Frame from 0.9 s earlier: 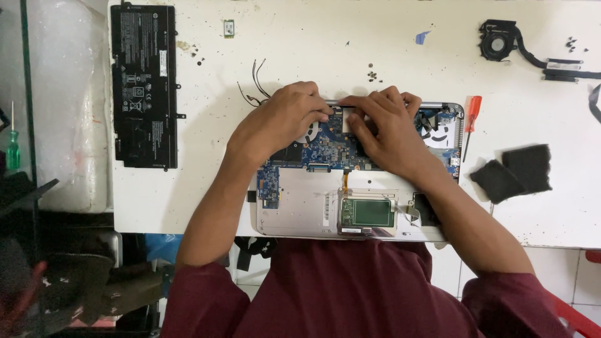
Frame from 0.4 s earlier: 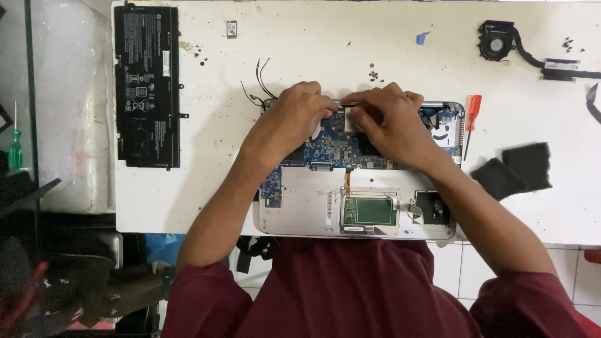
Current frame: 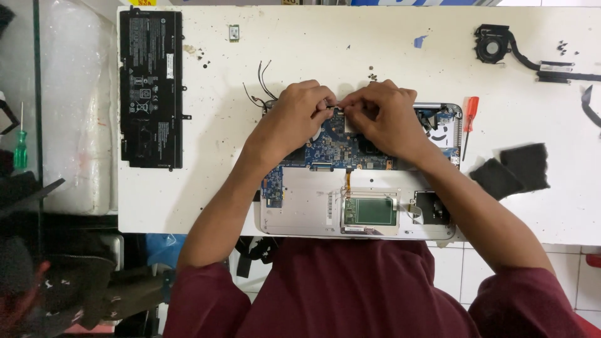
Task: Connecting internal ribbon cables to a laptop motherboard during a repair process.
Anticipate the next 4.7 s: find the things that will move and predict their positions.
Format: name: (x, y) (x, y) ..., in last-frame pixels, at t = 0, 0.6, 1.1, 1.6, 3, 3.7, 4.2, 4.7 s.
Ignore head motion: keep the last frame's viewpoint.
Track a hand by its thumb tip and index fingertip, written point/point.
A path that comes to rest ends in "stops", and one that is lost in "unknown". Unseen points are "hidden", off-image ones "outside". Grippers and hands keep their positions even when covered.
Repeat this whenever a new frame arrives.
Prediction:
left hand: (331, 110)/(332, 108) (337, 106)/(335, 110) (338, 105)/(338, 95) (329, 102)/(330, 100) (326, 110)/(323, 121) (331, 109)/(327, 118) (320, 111)/(323, 120) (325, 109)/(325, 115)

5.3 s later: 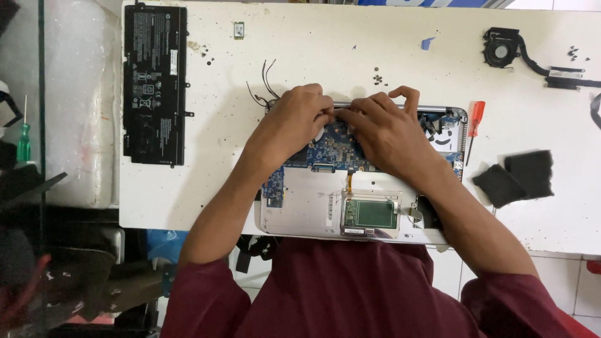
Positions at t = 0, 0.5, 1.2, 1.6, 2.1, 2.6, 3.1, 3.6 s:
thin black internal cable with connector: (335, 112) (326, 112) (326, 112) (325, 110) (323, 113) (332, 111) stops
left hand: (329, 116)/(321, 123) (313, 112)/(308, 120) (315, 113)/(310, 121) (320, 102)/(310, 109) (319, 115)/(303, 108) (319, 110)/(316, 113) (322, 114)/(317, 109) (315, 68)/(309, 72)
right hand: (352, 121)/(345, 117) (355, 122)/(339, 118) (350, 129)/(335, 122) (345, 132)/(329, 115) (340, 134)/(328, 117) (360, 124)/(345, 114) (352, 135)/(325, 116) (381, 114)/(361, 108)

